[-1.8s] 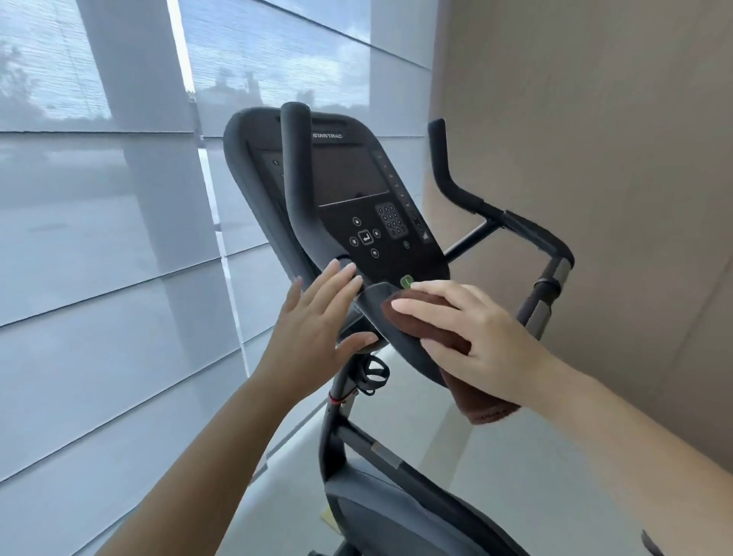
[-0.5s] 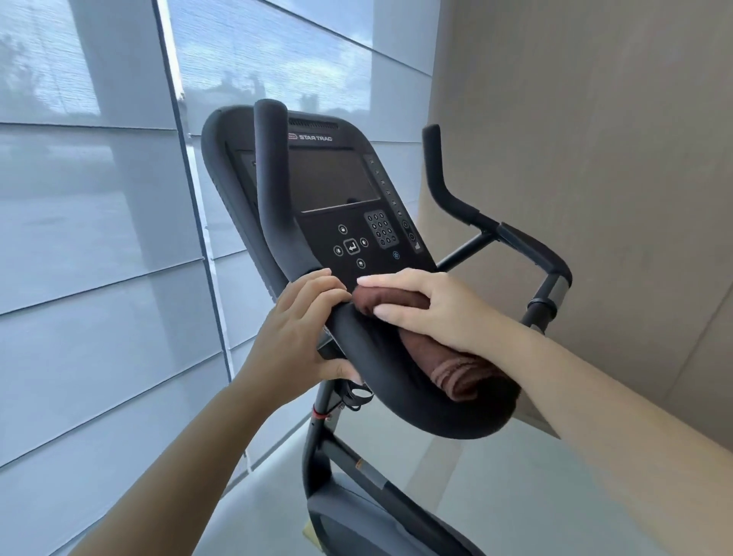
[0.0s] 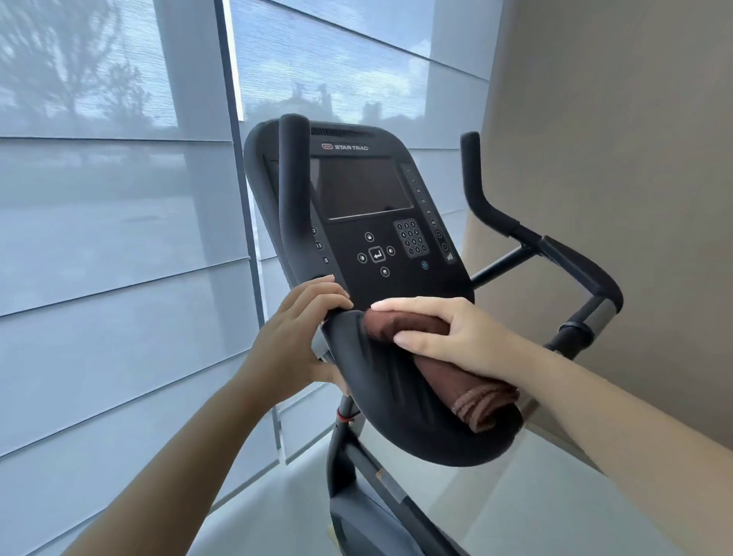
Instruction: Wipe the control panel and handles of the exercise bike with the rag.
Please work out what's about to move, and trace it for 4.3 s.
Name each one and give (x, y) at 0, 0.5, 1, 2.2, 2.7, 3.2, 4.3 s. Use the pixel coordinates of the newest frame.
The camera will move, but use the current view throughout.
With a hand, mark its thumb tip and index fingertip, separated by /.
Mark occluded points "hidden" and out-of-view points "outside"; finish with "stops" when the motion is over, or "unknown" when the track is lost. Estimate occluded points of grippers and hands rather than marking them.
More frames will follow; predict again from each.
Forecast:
brown rag: (441, 367) (446, 377) (421, 382) (360, 363) (376, 404) (385, 408) (495, 431)
left hand: (369, 374)/(352, 305) (372, 377)/(352, 304) (364, 385)/(348, 309) (337, 353)/(353, 312) (339, 353)/(354, 310) (345, 385)/(354, 314) (377, 396)/(357, 312)
right hand: (395, 341)/(370, 310) (401, 349)/(375, 316) (381, 346)/(364, 308) (353, 327)/(374, 293) (381, 362)/(401, 340) (382, 375)/(387, 341) (485, 412)/(479, 371)

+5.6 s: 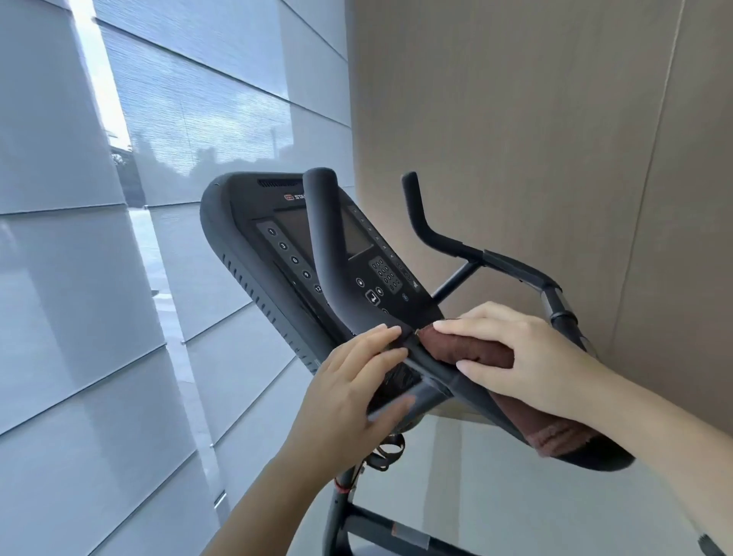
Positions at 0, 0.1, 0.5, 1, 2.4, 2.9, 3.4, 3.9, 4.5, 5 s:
brown rag: (498, 373) (492, 364) (412, 268) (436, 313) (354, 217) (391, 248) (401, 316) (377, 315) (397, 336) (313, 214)
left hand: (411, 388)/(404, 351) (397, 371)/(388, 335) (382, 330)/(338, 274) (380, 331)/(323, 249) (347, 299)/(333, 257) (348, 301)/(327, 258) (334, 306)/(318, 267) (333, 311)/(315, 265) (336, 314)/(310, 267) (291, 311)/(294, 271)
right hand: (454, 361)/(426, 321) (447, 348)/(420, 313) (386, 240)/(379, 198) (400, 325)/(372, 300) (342, 190)/(338, 153) (365, 227)/(355, 186) (368, 310)/(334, 284) (363, 315)/(333, 283) (388, 332)/(356, 291) (305, 197)/(295, 153)

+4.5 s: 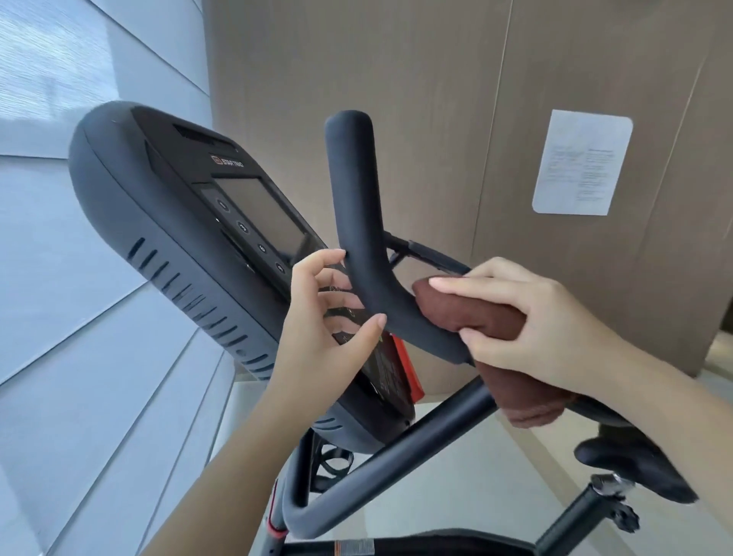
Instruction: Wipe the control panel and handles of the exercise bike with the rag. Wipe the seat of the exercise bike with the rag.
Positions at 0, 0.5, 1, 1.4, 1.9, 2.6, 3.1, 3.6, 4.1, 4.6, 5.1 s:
brown rag: (493, 335) (361, 176) (332, 204) (368, 334) (340, 268) (464, 369) (539, 391) (628, 416) (684, 447) outside outside
left hand: (384, 317)/(354, 253) (328, 320)/(337, 260) (262, 286)/(266, 285) (251, 294)/(261, 290) (253, 302)/(269, 296) (324, 349)/(338, 336) (445, 364)/(466, 343) (532, 387)/(537, 364) (582, 419)/(579, 389) outside (715, 485)/(722, 466)
right hand: (457, 331)/(425, 284) (347, 150)/(336, 79) (318, 190)/(309, 129) (364, 337)/(343, 288) (328, 256)/(331, 212) (444, 337)/(474, 286) (510, 349)/(515, 308) (590, 366)/(583, 329) (650, 393)/(645, 356) outside outside

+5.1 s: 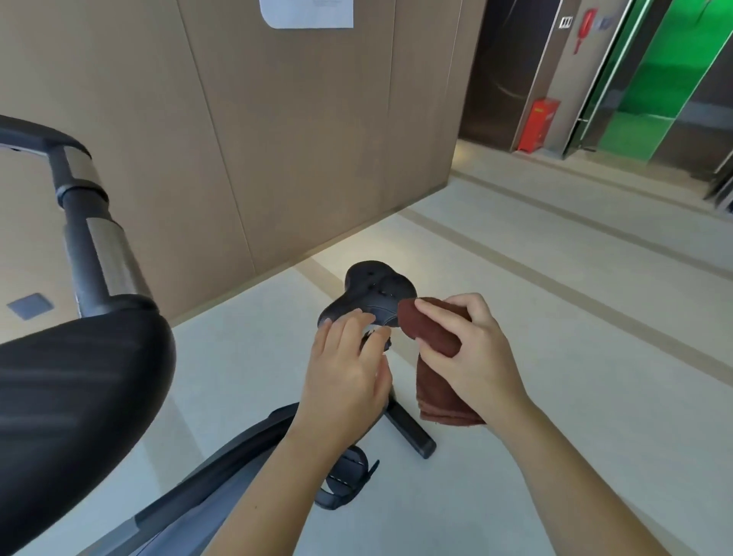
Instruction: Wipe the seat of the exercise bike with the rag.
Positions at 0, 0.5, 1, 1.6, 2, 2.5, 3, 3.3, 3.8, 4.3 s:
brown rag: (440, 358) (472, 300) (429, 295) (378, 279) (380, 283) (365, 276) (356, 276) (337, 300) (335, 303) (343, 290)
left hand: (371, 360)/(377, 336) (424, 311)/(425, 291) (395, 312)/(391, 295) (370, 318)/(349, 297) (370, 314)/(349, 295) (370, 306)/(346, 298) (367, 303)/(341, 304) (371, 310)/(336, 320) (373, 314)/(339, 320) (374, 316)/(340, 320)
right hand: (419, 339)/(416, 299) (455, 291)/(448, 264) (415, 291)/(406, 271) (366, 283)/(356, 270) (371, 287)/(358, 277) (358, 282)/(345, 277) (351, 287)/(333, 291) (329, 308)/(310, 315) (328, 310)/(309, 319) (340, 298)/(317, 307)

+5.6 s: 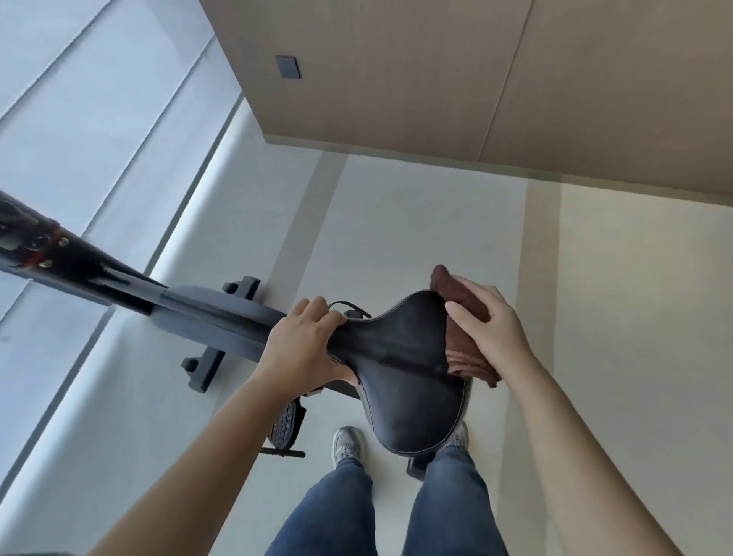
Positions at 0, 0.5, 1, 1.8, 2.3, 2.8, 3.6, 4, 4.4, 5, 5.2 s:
brown rag: (460, 327) (459, 332) (468, 360) (438, 427) (422, 436) (409, 426) (404, 397) (387, 368) (403, 374) (376, 341) (346, 333)
left hand: (355, 382)/(339, 328) (358, 375)/(348, 322) (359, 376)/(347, 320) (362, 368)/(348, 314) (361, 369)/(348, 317) (358, 371)/(347, 316) (360, 372)/(346, 317) (361, 373)/(341, 319) (363, 374)/(343, 317) (359, 368)/(292, 320) (363, 389)/(327, 366)
right hand: (444, 303)/(446, 275) (447, 303)/(454, 280) (464, 331)/(479, 306) (455, 408)/(486, 393) (450, 426)/(480, 422) (433, 411)/(471, 416) (385, 401)/(387, 364) (344, 356)/(339, 320) (374, 375)/(361, 345) (339, 345)/(316, 317) (315, 348)/(288, 329)

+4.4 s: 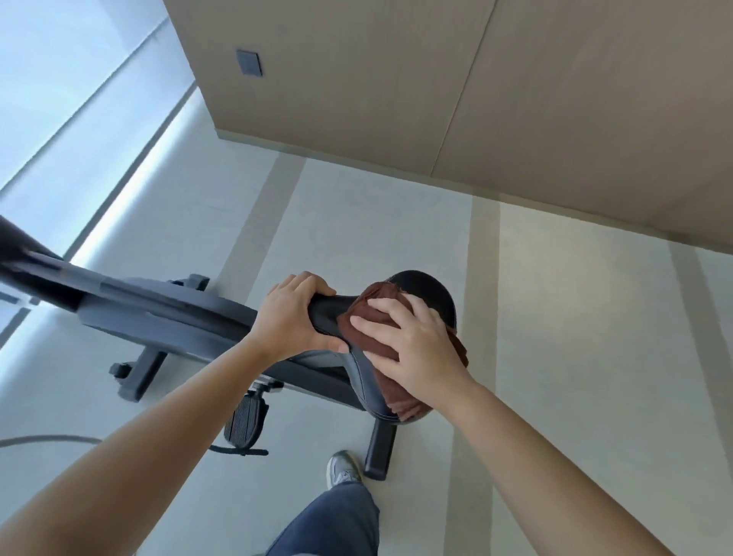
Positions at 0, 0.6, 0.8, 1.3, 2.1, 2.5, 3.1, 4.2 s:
brown rag: (395, 344) (367, 315) (337, 308) (352, 338) (371, 354) (418, 360) (426, 319) (406, 310)
left hand: (357, 345)/(330, 296) (349, 342)/(280, 295) (353, 363)/(315, 343) (396, 403)/(355, 391) (404, 406)/(369, 408) (409, 403)/(369, 398) (395, 360)/(362, 353) (363, 347)/(340, 328)
right hand: (367, 346)/(353, 318) (330, 319)/(307, 291) (306, 323)/(277, 304) (346, 371)/(326, 371) (341, 405)/(334, 406) (404, 393)/(375, 384) (405, 344)/(379, 324) (373, 314)/(357, 282)

